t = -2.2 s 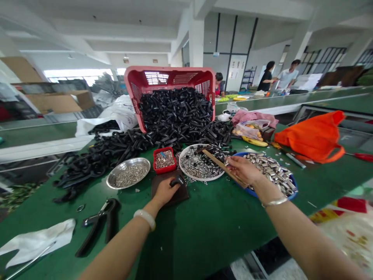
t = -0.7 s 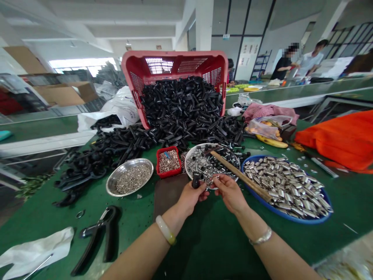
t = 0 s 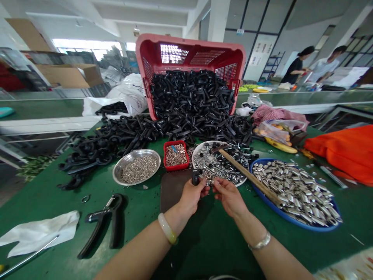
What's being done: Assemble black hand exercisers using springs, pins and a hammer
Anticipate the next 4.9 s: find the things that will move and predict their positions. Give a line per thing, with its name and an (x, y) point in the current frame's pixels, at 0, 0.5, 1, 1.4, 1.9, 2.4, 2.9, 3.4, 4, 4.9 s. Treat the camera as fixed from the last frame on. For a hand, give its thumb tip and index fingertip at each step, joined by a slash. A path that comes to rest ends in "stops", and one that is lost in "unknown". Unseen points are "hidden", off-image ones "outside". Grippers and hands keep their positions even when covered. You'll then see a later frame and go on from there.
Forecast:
black exerciser handle with adjuster slot: (196, 179) (198, 190) (197, 192) (192, 189) (187, 183) (189, 184) (187, 185) (187, 185) (184, 184) (182, 181)
silver coil spring: (210, 183) (207, 170) (204, 171) (199, 174) (190, 167) (191, 169) (190, 169) (190, 169) stops
adjusting screw with black knob: hidden hidden hidden hidden hidden hidden hidden (199, 153) (196, 158) (184, 179)
left hand: (207, 179)/(203, 181) (204, 182)/(204, 185) (198, 178)/(206, 186) (195, 175)/(203, 181) (188, 170)/(191, 177) (189, 170)/(192, 178) (188, 169)/(192, 173) (188, 168)/(190, 171) (183, 167)/(189, 173) (183, 168)/(188, 178)
right hand: (215, 182)/(215, 181) (208, 172)/(207, 165) (203, 173)/(201, 168) (208, 169)/(207, 165) (208, 169)/(209, 170) (191, 172)/(190, 169) (192, 172)/(191, 168) (199, 151)/(200, 152) (198, 155)/(196, 151) (186, 192)/(177, 185)

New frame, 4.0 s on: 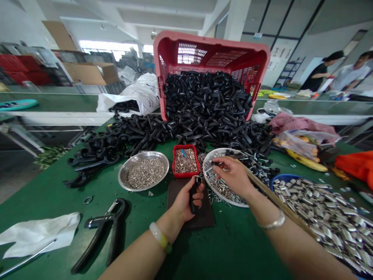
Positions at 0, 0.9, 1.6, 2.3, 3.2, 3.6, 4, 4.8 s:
black exerciser handle with adjuster slot: (194, 196) (193, 193) (190, 196) (189, 197) (191, 193) (189, 188) stops
silver coil spring: (199, 180) (200, 179) (200, 179) (200, 180) (203, 191) (207, 192) stops
adjusting screw with black knob: (210, 167) (196, 192) hidden hidden (196, 195) stops
left hand: (195, 177)/(201, 184) (195, 179)/(200, 192) (197, 176)/(196, 182) (196, 176)/(196, 184) (196, 208)/(191, 188) (192, 174)/(188, 171) (190, 166)/(190, 166) (199, 180)/(198, 181)
right hand: (214, 165)/(211, 160) (199, 210)/(189, 201) (204, 177)/(205, 193) (203, 182)/(205, 186) (201, 192)/(202, 190) (227, 191)/(226, 185) (242, 190)/(239, 187) (256, 187)/(253, 182)

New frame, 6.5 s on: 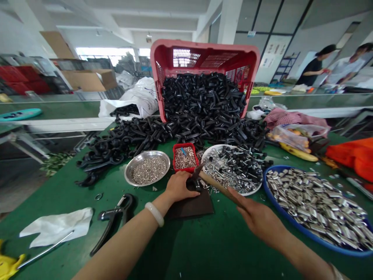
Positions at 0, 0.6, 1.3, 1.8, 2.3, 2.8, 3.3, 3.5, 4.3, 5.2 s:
wooden-handled hammer: (232, 195) (251, 183) stops
black exerciser handle with adjuster slot: (191, 184) (197, 181) (189, 192) (190, 192) (192, 185) (195, 188) (194, 188) (193, 190) (196, 181) (182, 188)
black curved exerciser handle: hidden hidden (94, 162) (115, 156) (185, 167) (190, 168) (191, 172) (190, 174) (193, 169) (186, 175)
silver coil spring: hidden (209, 177) (198, 177) (199, 175) (203, 170) (202, 171) (201, 175) (199, 175) hidden (198, 183)
adjusting screw with black knob: hidden (206, 184) hidden hidden hidden hidden hidden hidden hidden (191, 193)
left hand: (199, 192)/(193, 176) (208, 191)/(193, 175) (114, 166)/(110, 160) (116, 141)/(126, 149) (189, 161)/(194, 164) (192, 164)/(194, 168) (191, 163)/(193, 174) (189, 165)/(189, 177) (202, 187)/(190, 163) (184, 165)/(182, 162)
right hand: (242, 205)/(232, 186) (220, 176)/(216, 174) (191, 177)/(193, 183) (192, 177)/(193, 183) (196, 170)/(194, 172) (197, 172)/(195, 172) (196, 174)/(194, 175) (193, 176)/(192, 175) (197, 168)/(194, 172) (188, 159)/(189, 158)

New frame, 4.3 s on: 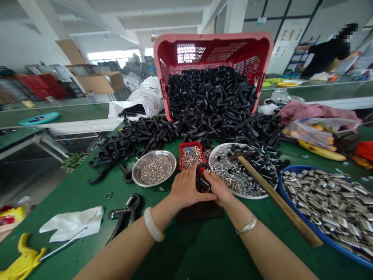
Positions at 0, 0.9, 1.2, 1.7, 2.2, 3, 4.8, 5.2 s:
black exerciser handle with adjuster slot: (203, 184) (189, 191) (189, 191) (189, 191) (189, 191) (193, 192) (194, 190) (195, 196)
black curved exerciser handle: (200, 171) (193, 178) (193, 178) (193, 178) (193, 178) (194, 182) stops
left hand: (210, 190)/(197, 165) (190, 167)/(188, 163) (190, 164)/(187, 162) (196, 178)/(197, 177) (195, 180)/(198, 174) (202, 205)/(199, 181) (202, 205)/(196, 175) (202, 203)/(198, 180)
right hand: (203, 170)/(201, 175) (194, 160)/(195, 159) (198, 158)/(198, 158) (215, 186)/(214, 188) (212, 191)/(208, 192) (211, 180)/(210, 182) unknown

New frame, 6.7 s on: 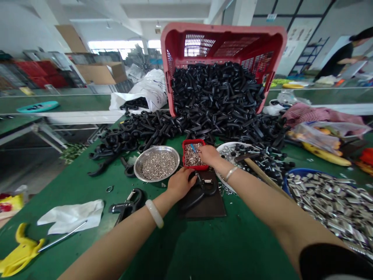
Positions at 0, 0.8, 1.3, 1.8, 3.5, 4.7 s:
small blue-handled pick tool: (194, 149) (220, 170) (217, 176) (218, 173) (193, 149) (193, 149)
left hand: (197, 176)/(195, 170) (197, 176)/(195, 171) (196, 176)/(194, 171) (196, 176)/(195, 171) (161, 166)/(160, 166) (197, 177)/(195, 177)
right hand: (199, 153)/(199, 154) (210, 175)/(213, 172) (209, 179)/(211, 176) (208, 177)/(211, 174) (167, 166)/(169, 165) (213, 178)/(212, 179)

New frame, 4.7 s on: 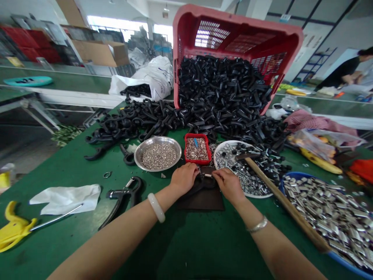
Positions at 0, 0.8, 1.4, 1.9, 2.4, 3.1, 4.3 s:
left hand: (198, 171)/(196, 171) (198, 171)/(196, 171) (199, 171)/(196, 171) (203, 162)/(202, 170) (195, 167)/(197, 167) (192, 170)/(194, 168) (174, 190)/(176, 188)
right hand: (214, 174)/(212, 174) (216, 174)/(214, 175) (215, 176)/(211, 175) (203, 170)/(199, 169) (209, 176)/(209, 178) (204, 178)/(201, 176) (186, 190)/(180, 191)

